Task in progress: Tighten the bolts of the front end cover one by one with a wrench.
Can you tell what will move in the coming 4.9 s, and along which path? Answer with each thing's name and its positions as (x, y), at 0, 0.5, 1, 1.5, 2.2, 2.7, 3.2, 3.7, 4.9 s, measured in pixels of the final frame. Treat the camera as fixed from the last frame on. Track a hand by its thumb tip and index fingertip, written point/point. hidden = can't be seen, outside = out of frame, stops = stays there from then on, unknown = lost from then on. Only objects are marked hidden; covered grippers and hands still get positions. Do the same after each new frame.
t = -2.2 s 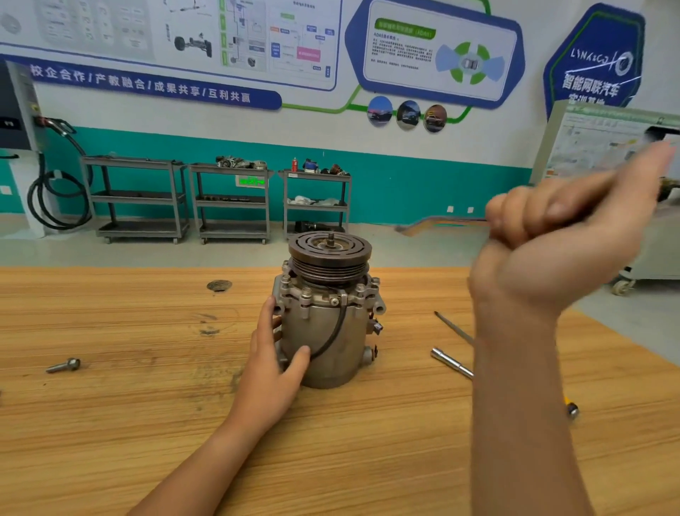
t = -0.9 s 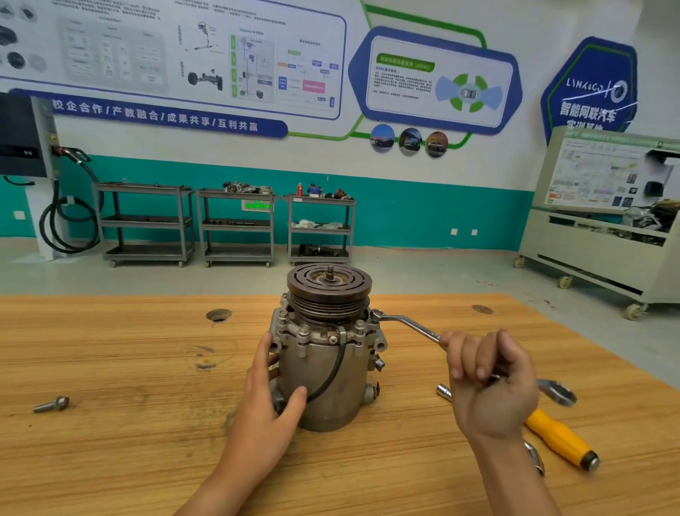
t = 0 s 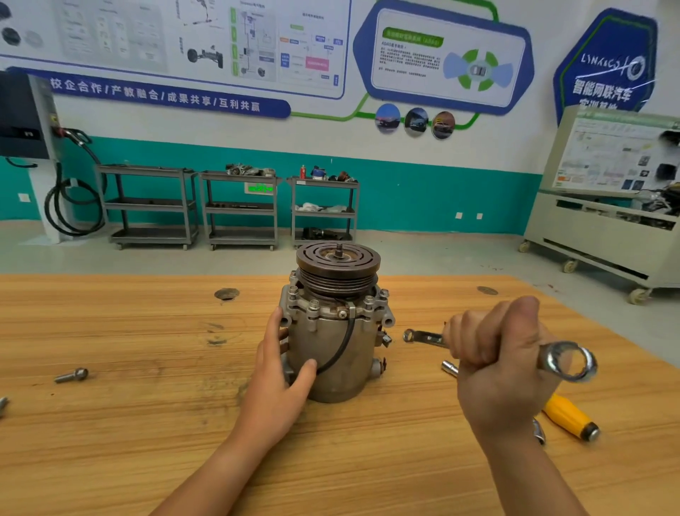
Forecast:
silver offset ring wrench: (483, 348) (487, 290) (468, 280) (464, 332) (383, 343) (471, 279) (471, 272) (478, 282) (482, 297)
right hand: (526, 292)/(483, 349) (553, 260)/(520, 293) (504, 251)/(505, 273) (503, 300)/(479, 339) (348, 296)/(357, 340) (459, 222)/(428, 278) (493, 241)/(489, 267) (495, 245)/(492, 273) (496, 266)/(487, 290)

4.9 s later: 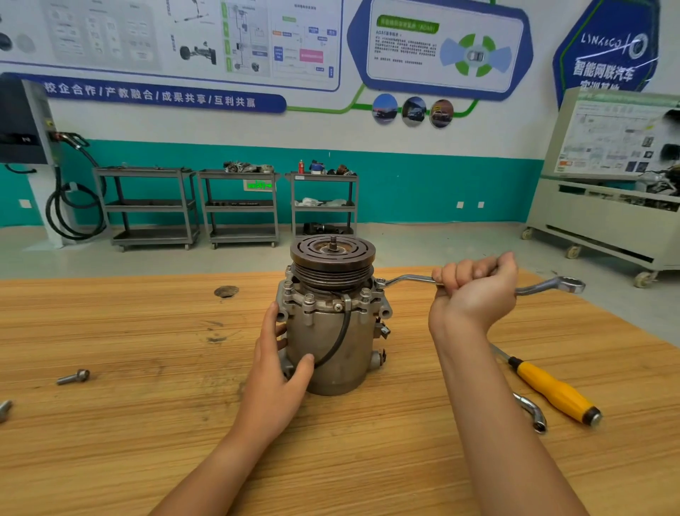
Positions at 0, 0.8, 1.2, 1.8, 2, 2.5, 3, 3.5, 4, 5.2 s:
silver offset ring wrench: (478, 284) (327, 280) (499, 263) (466, 270) (441, 278) (457, 250) (432, 252) (469, 275) (436, 325) (471, 257)
right hand: (492, 252)/(482, 277) (307, 228)/(295, 282) (555, 231)/(525, 261) (491, 242)/(495, 259) (460, 239)/(458, 260) (478, 213)/(482, 236) (439, 219)/(455, 236) (491, 246)/(489, 265) (445, 293)/(410, 321) (507, 225)/(493, 251)

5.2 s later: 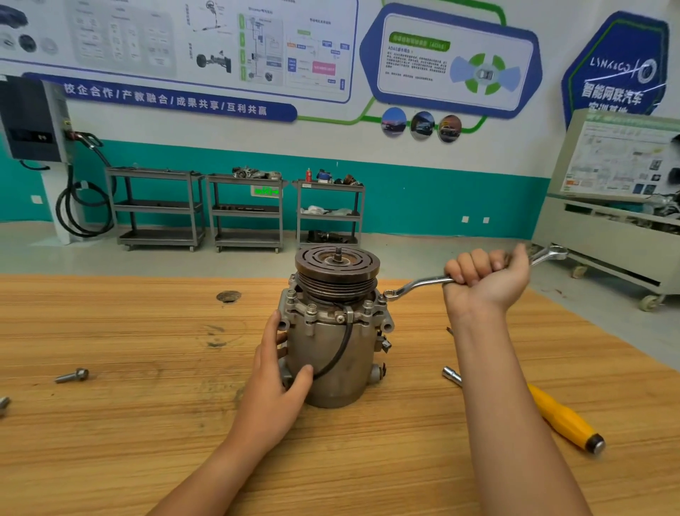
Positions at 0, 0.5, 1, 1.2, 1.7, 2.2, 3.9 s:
silver offset ring wrench: (476, 275) (466, 295) (424, 351) (370, 342) (467, 288) (474, 281) (311, 321)
left hand: (310, 358)/(276, 310) (311, 358)/(276, 310) (312, 359)/(276, 307) (316, 361)/(276, 306) (313, 357)/(276, 307) (311, 359)/(275, 310) (307, 366)/(295, 354)
right hand: (513, 244)/(499, 270) (493, 278)/(489, 292) (439, 311)/(410, 343) (360, 299)/(337, 334) (489, 270)/(482, 277) (487, 268)/(491, 273) (282, 295)/(287, 284)

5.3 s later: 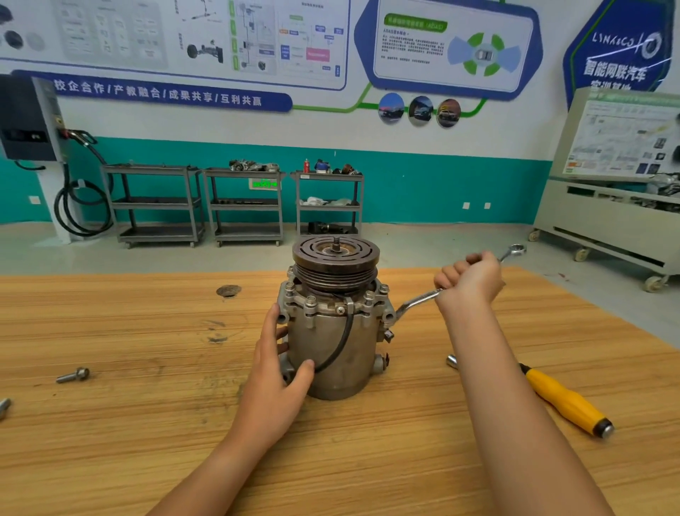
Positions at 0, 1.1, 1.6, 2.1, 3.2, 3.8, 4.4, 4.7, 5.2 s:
silver offset ring wrench: (457, 285) (465, 272) (478, 315) (373, 338) (482, 250) (469, 270) (479, 254) (481, 275) (493, 263)
right hand: (469, 255)/(467, 259) (483, 257)/(483, 258) (507, 293)/(503, 293) (349, 322)/(335, 305) (523, 213)/(515, 245) (500, 239)/(500, 264) (501, 223)/(503, 254) (499, 251)/(488, 257) (546, 232)/(528, 251)

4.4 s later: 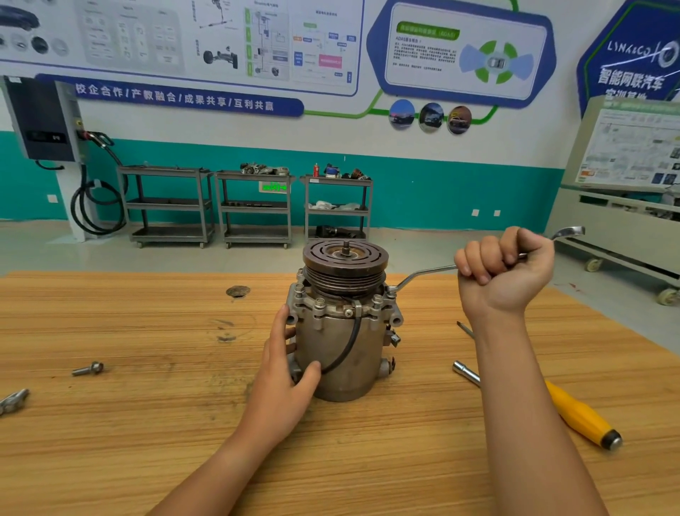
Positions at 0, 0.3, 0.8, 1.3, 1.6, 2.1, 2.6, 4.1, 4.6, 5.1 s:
silver offset ring wrench: (487, 261) (488, 282) (501, 270) (454, 261) (469, 282) (428, 344) (319, 318) (467, 267) (481, 290) (367, 334)
left hand: (318, 354)/(285, 302) (318, 354)/(283, 303) (319, 354)/(282, 303) (319, 355)/(284, 301) (319, 354)/(282, 301) (320, 355)/(285, 303) (320, 358)/(301, 313) (319, 354)/(282, 302) (317, 355)/(282, 305) (328, 351)/(300, 299)
right hand: (509, 231)/(510, 261) (507, 258)/(496, 264) (555, 241)/(536, 259) (480, 236)/(477, 246) (500, 268)/(492, 270) (439, 332)/(419, 320) (279, 289)/(302, 324) (478, 238)/(487, 252) (502, 266)/(501, 279) (336, 300)/(337, 348)

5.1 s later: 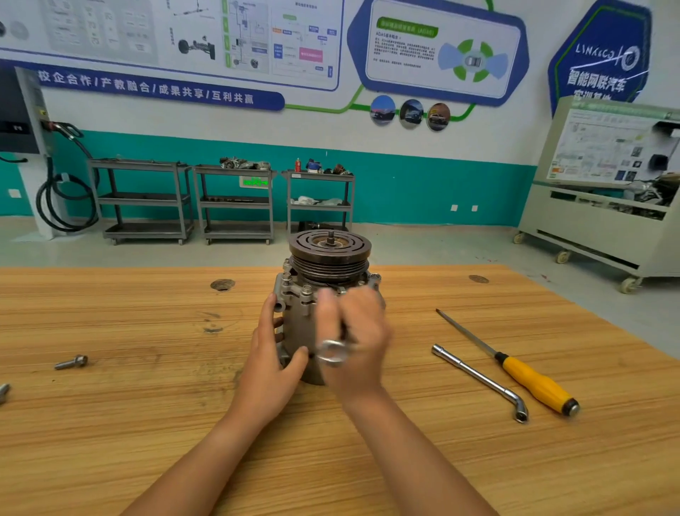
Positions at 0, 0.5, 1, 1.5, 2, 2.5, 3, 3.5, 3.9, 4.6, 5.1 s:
silver offset ring wrench: (352, 315) (528, 194) (455, 251) (439, 248) (424, 233) (423, 243) (457, 288) (410, 327) (356, 350) (465, 265) (426, 280)
left hand: (315, 336)/(286, 287) (306, 342)/(269, 290) stops
right hand: (322, 284)/(324, 329) (507, 168)/(503, 194) (486, 218)/(477, 237) (456, 214)/(463, 233) (428, 191)/(444, 213) (427, 206)/(442, 226) (481, 258)/(481, 282) (397, 297)/(381, 331) (336, 302)/(328, 336) (494, 228)/(478, 248) (438, 232)/(434, 258)

